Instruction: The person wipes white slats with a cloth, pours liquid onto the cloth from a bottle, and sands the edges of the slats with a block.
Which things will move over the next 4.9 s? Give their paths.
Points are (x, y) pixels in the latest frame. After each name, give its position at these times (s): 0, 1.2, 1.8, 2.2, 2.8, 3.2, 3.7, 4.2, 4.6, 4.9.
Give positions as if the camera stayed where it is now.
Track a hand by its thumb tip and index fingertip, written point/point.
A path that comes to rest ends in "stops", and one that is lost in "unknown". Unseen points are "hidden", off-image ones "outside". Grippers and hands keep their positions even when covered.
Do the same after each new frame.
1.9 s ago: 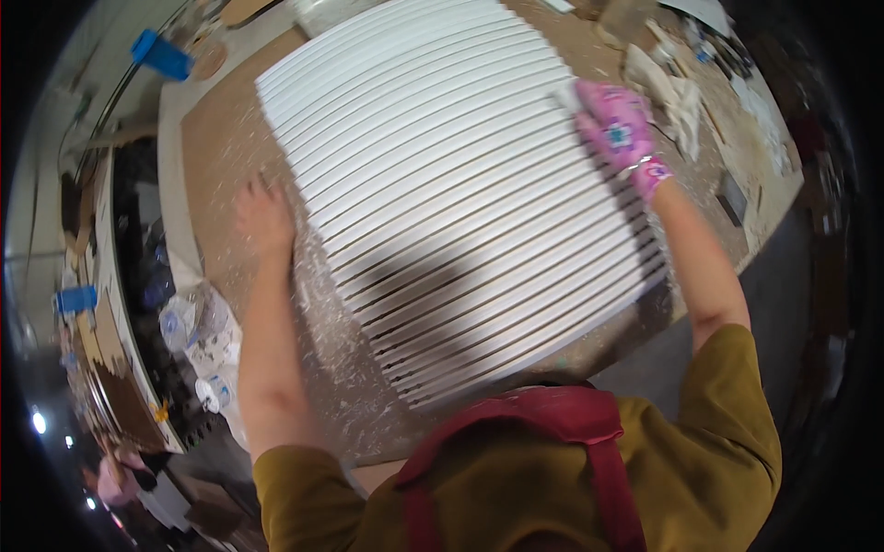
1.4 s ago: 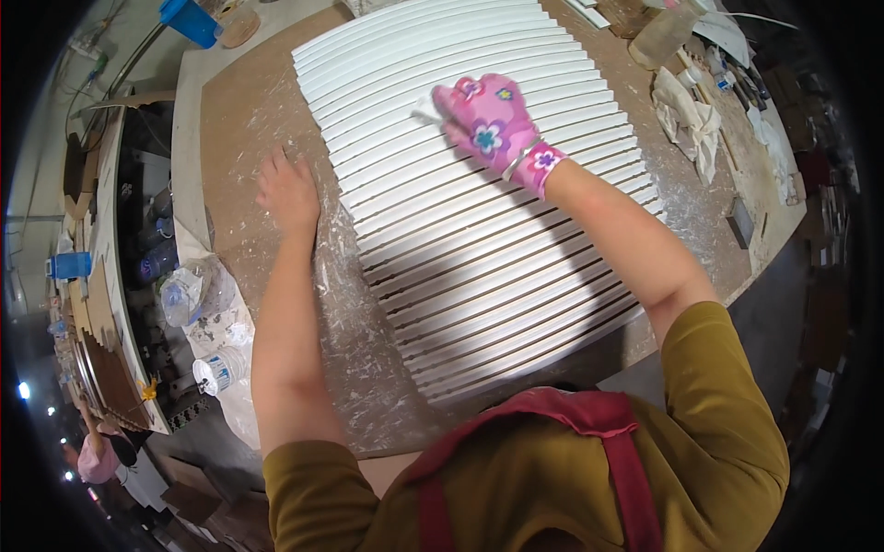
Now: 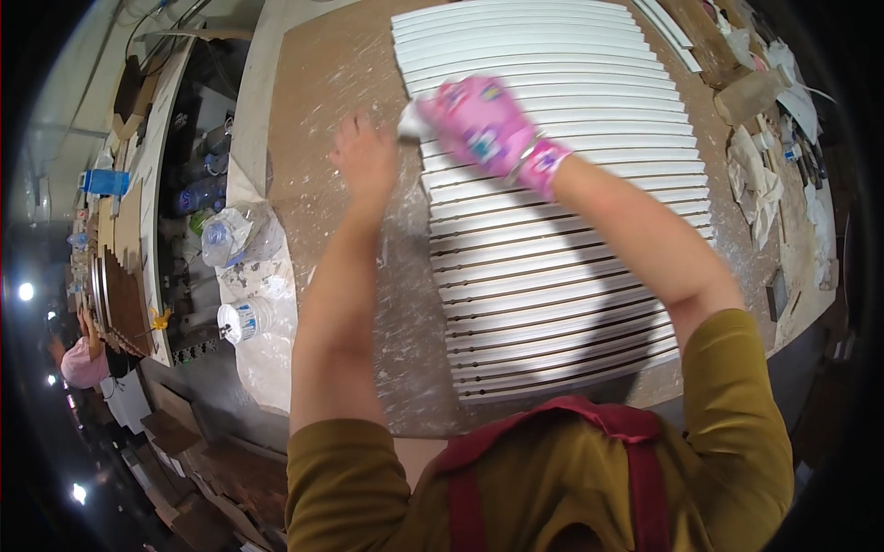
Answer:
small white cloth pad: (412, 121) (409, 110) (431, 95) (671, 58) (672, 50) (549, 36) (383, 59) (525, 24) (462, 10) (445, 4)
left hand: (382, 126)/(363, 109) (364, 126)/(342, 110) (359, 125)/(338, 111) (361, 123)/(342, 108) (364, 123)/(343, 107) (367, 125)/(346, 108) (368, 128)/(347, 111) (359, 130)/(341, 114) (357, 130)/(341, 115) (367, 128)/(350, 113)
right hand: (448, 131)/(442, 118) (458, 100)/(451, 87) (464, 93)/(464, 85) (663, 61)/(673, 69) (678, 58)/(683, 60) (561, 50)/(557, 32) (400, 49)/(410, 57) (538, 25)/(541, 29) (472, 19)/(477, 16) (448, 6)/(451, 10)

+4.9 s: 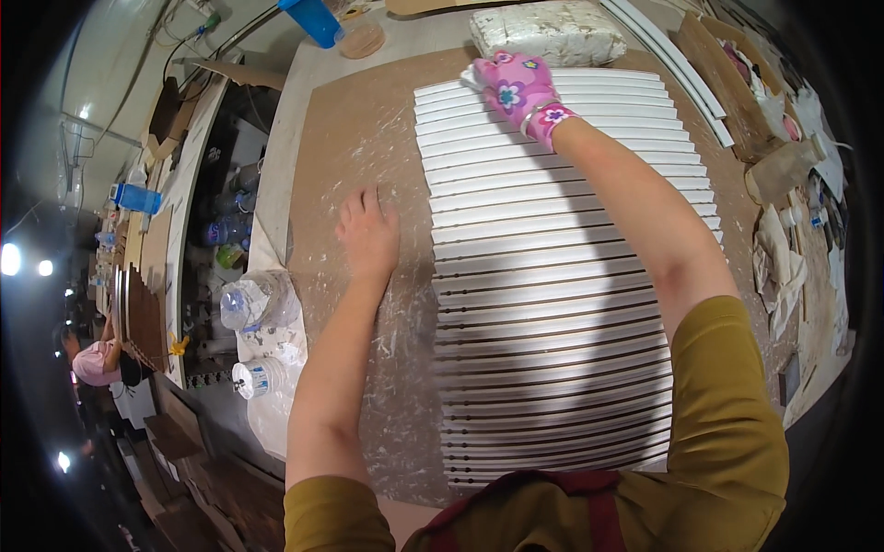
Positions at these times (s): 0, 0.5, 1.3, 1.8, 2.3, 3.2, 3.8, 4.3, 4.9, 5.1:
small white cloth pad: (471, 76) (425, 86) (491, 82) (639, 80) (686, 101) (694, 103) (643, 92) (274, 334) (314, 363) (314, 363)
large cream rag: (778, 268) (778, 268) (778, 268) (778, 268) (778, 268) (778, 268) (778, 268) (778, 268) (767, 259) (765, 253)
left hand: (388, 207)/(371, 188) (389, 205)/(372, 185) (374, 212)/(359, 193) (373, 210)/(357, 190) (380, 205)/(364, 187) (388, 204)/(371, 184) (400, 199)/(382, 180) (424, 438)/(429, 427) (409, 480)/(397, 461) (475, 499)/(460, 487)
right hand: (473, 80)/(477, 82) (437, 86)/(445, 86) (512, 93)/(509, 86) (650, 96)/(654, 83) (694, 115)/(698, 100) (703, 99)/(712, 103) (652, 107)/(655, 87) (290, 349)/(286, 325) (770, 235)/(797, 203) (765, 249)/(772, 226)

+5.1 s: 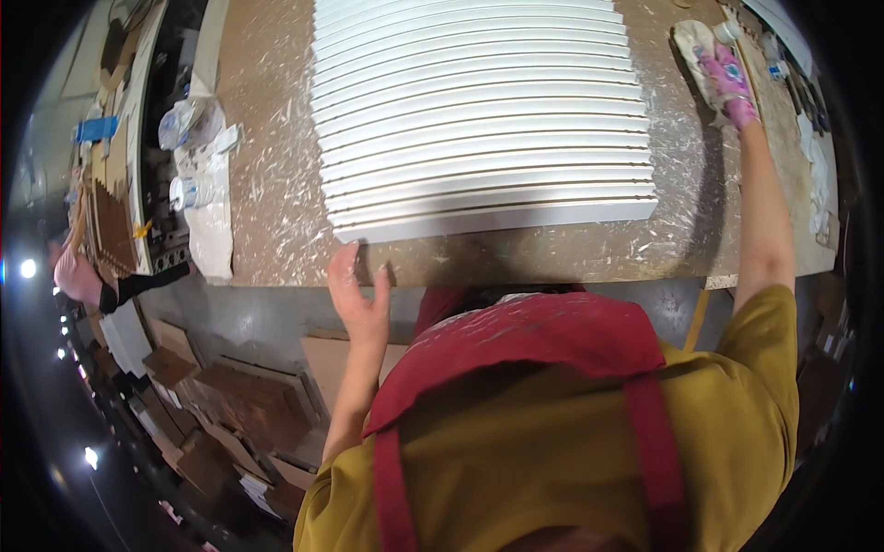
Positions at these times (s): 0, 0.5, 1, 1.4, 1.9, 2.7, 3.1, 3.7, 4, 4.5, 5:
large cream rag: (698, 58) (474, 188) (512, 176) (591, 96) (590, 81) (636, 85) (492, 91) (604, 52) (694, 108) (345, 144) (265, 220)
left hand: (379, 271)/(355, 247) (417, 229)/(375, 171) (416, 231)/(368, 170) (419, 231)/(370, 169) (415, 230)/(374, 170) (409, 237)/(375, 177) (411, 234)/(381, 175) (406, 238)/(378, 178) (407, 228)/(375, 167) (408, 172)/(400, 135) (290, 225)/(284, 215)
right hand: (695, 50)/(705, 39) (472, 223)/(441, 209) (515, 190)/(499, 163) (601, 142)/(575, 109) (591, 130)/(573, 104) (626, 120)/(602, 93) (499, 121)/(482, 97) (588, 76)/(586, 62) (726, 117)/(721, 81) (562, 223)/(566, 135) unknown

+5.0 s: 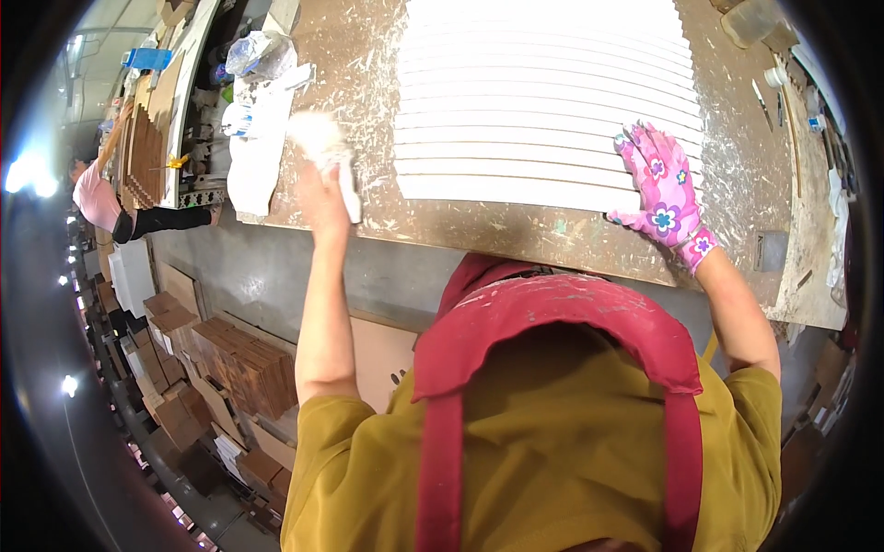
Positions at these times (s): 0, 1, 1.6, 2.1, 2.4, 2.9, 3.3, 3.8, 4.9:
large cream rag: (325, 152) (401, 165) (383, 179) (464, 192) (535, 188) (531, 190) (372, 154) (347, 177) (431, 124)
left hand: (349, 164)/(344, 153) (395, 190)/(405, 169) (379, 208)/(392, 185) (475, 206)/(478, 188) (540, 200)/(532, 197) (540, 204)/(536, 202) (388, 168)/(375, 155) (358, 186)/(360, 176) (450, 141)/(455, 113)

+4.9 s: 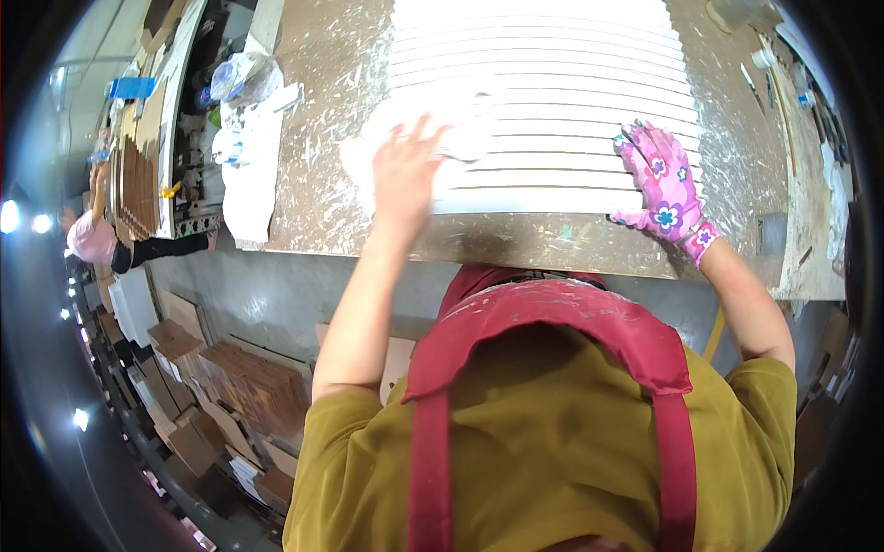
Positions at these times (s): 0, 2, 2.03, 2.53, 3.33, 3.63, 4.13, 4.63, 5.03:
large cream rag: (421, 141) (455, 71) (481, 76) (499, 71) (372, 52) (549, 38) (422, 4) outside (331, 19)
left hand: (442, 156)/(444, 128) (436, 80)/(425, 60) (475, 88)/(466, 66) (512, 97)/(525, 64) (374, 59)/(366, 45) (565, 48)/(567, 26) (430, 5)/outside outside (320, 8)/(331, 6)
right hand: (616, 213)/(621, 140) (619, 98)/(620, 56) (618, 98)/(618, 55) (618, 97)/(620, 54) (613, 103)/(620, 57) (611, 67)/(618, 27) (610, 64)/(613, 28) (617, 65)/(619, 28) (605, 59)/(611, 23)

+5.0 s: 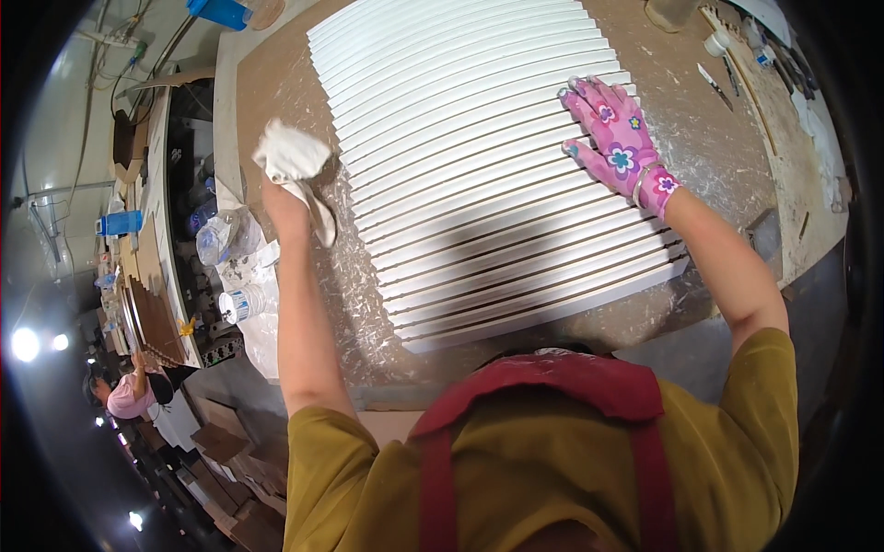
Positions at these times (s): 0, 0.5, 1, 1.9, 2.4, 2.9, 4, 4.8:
large cream rag: (294, 163) (461, 132) (602, 29) (607, 31) (583, 18) (556, 6) (365, 69) (461, 19)
left hand: (280, 156)/(289, 146) (399, 169)/(376, 131) (402, 160)/(380, 130) (418, 139)/(389, 107) (414, 140)/(385, 108) (422, 139)/(393, 106) (371, 56)/(369, 60) (476, 20)/outside
right hand: (572, 137)/(570, 91) (424, 177)/(385, 132) (605, 64)/(587, 27) (591, 45)/(575, 28) (570, 26)/(561, 9) outside (561, 63)/(551, 30) (538, 32)/(540, 3)

